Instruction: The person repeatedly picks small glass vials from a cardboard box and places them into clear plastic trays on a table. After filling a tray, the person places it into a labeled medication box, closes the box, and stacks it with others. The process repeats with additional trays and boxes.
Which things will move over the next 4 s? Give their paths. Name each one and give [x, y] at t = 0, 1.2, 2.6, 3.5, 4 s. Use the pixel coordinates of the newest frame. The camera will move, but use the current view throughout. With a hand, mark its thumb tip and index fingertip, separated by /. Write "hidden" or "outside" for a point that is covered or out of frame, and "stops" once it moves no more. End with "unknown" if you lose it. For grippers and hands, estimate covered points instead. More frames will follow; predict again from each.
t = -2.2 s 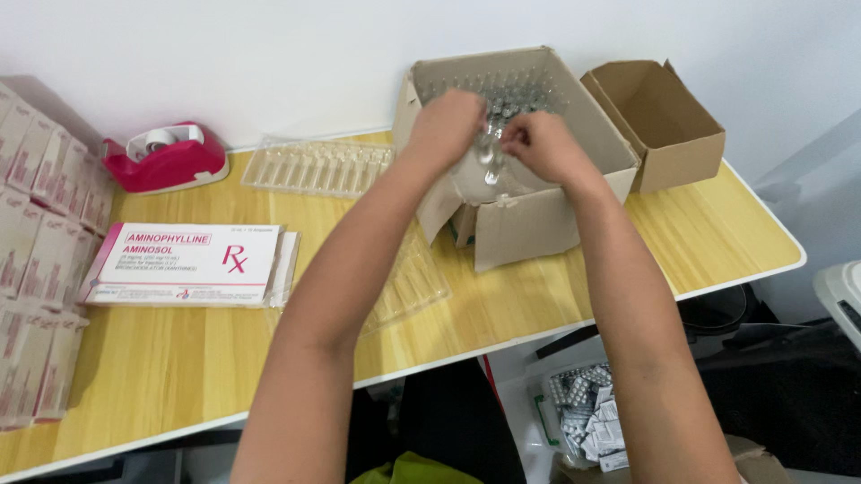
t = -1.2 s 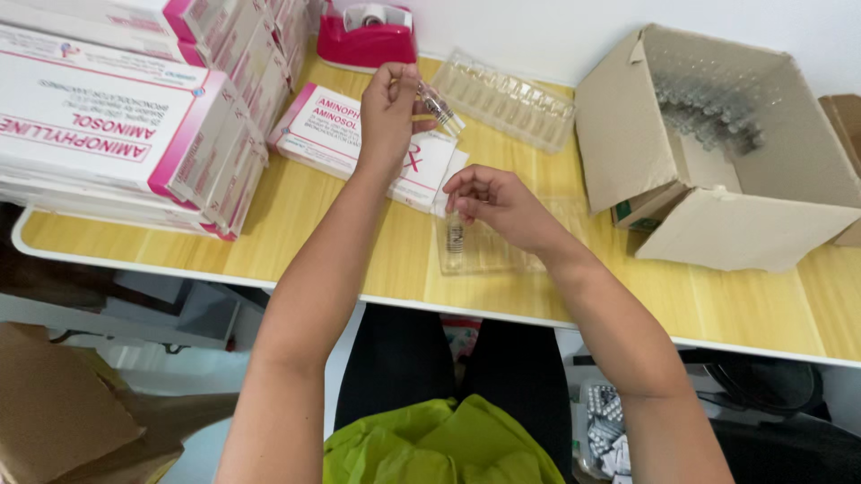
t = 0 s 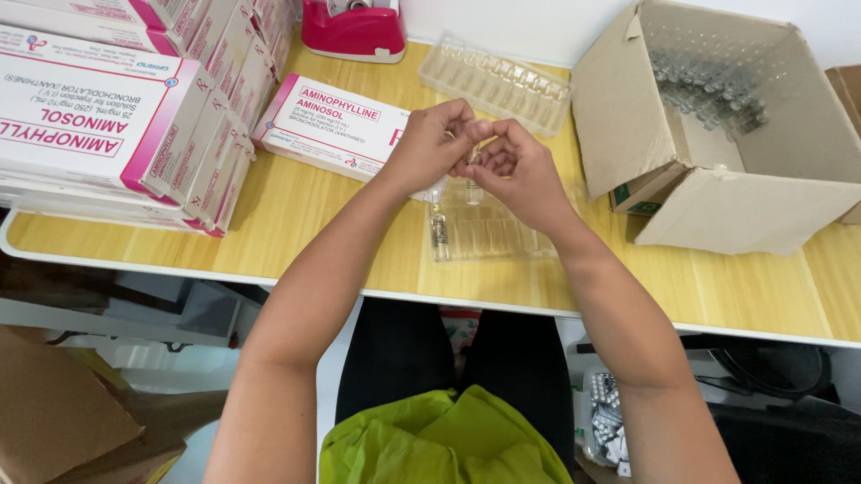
small clear glass vial: [470, 159] [460, 233] stops
small clear glass vial: hidden hidden [741, 97] [486, 204] [476, 221]
small clear glass vial: hidden hidden [761, 19] [442, 104] [446, 111]
left hand: [488, 123]/[470, 138] [476, 85]/[474, 111] outside [411, 59]/[425, 69] [421, 65]/[431, 73]
right hand: [467, 169]/[477, 133] [506, 182]/[496, 136] [784, 75]/[789, 72] [496, 167]/[485, 158] [477, 194]/[470, 183]

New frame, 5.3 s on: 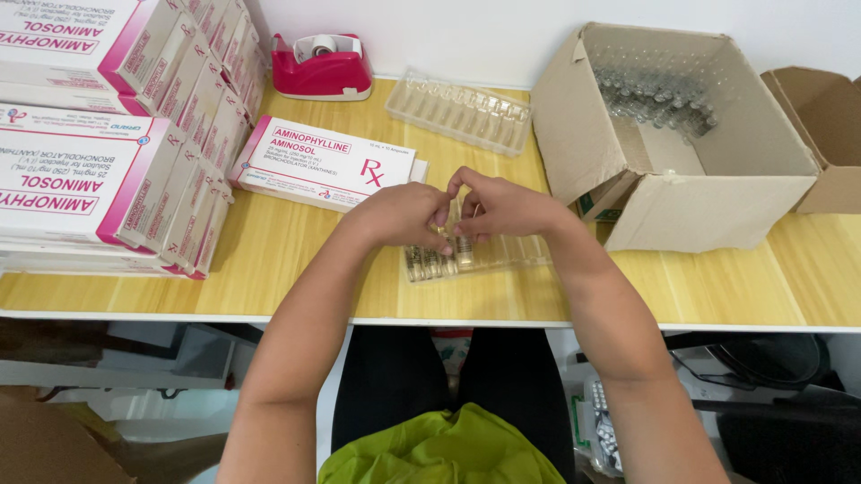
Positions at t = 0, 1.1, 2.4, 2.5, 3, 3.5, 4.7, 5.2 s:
small clear glass vial: hidden hidden hidden hidden hidden [650, 74] [478, 245] [478, 253]
small clear glass vial: hidden hidden hidden hidden hidden [657, 17] [465, 164] [470, 168]
left hand: [442, 257]/[429, 225] [443, 258]/[431, 223] [638, 60]/[628, 54] [642, 38]/[638, 37] [626, 46]/[619, 44] [620, 8]/[610, 8] [443, 129]/[449, 136] [456, 127]/[458, 133]
right hand: [458, 227]/[455, 200] [460, 213]/[456, 203] [697, 65]/[699, 57] [693, 62]/[691, 52] [648, 83]/[654, 72] [671, 48]/[674, 46] [462, 224]/[480, 218] [488, 186]/[489, 180]

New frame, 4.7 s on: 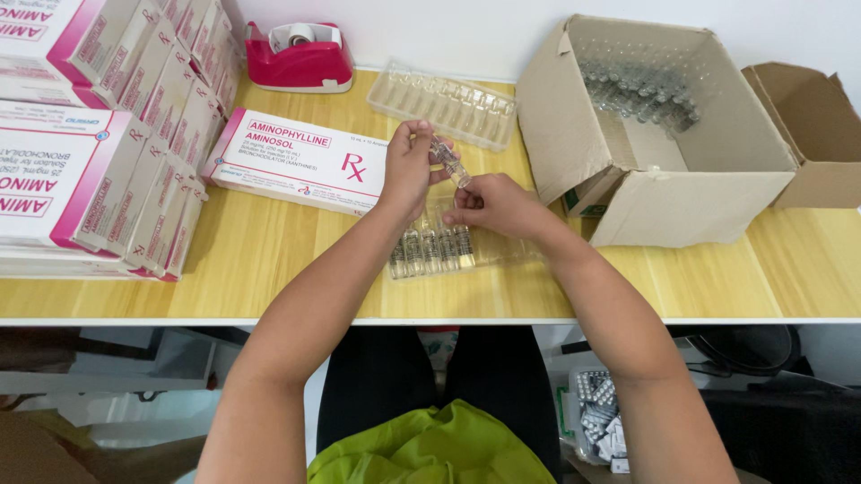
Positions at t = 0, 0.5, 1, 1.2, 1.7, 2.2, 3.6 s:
small clear glass vial: [449, 160] [454, 164] [493, 194] [486, 212] [479, 240] [481, 247] [539, 235]
left hand: [426, 124]/[432, 131] [439, 121]/[442, 128] [483, 183]/[468, 179] [467, 245]/[454, 213] [464, 249]/[451, 210] [466, 248]/[458, 199] [622, 29]/[619, 25]
right hand: [447, 222]/[465, 215] [472, 183]/[474, 177] [480, 201]/[478, 160] [482, 216]/[474, 172] [480, 231]/[462, 201] [471, 236]/[468, 206] [710, 99]/[718, 95]

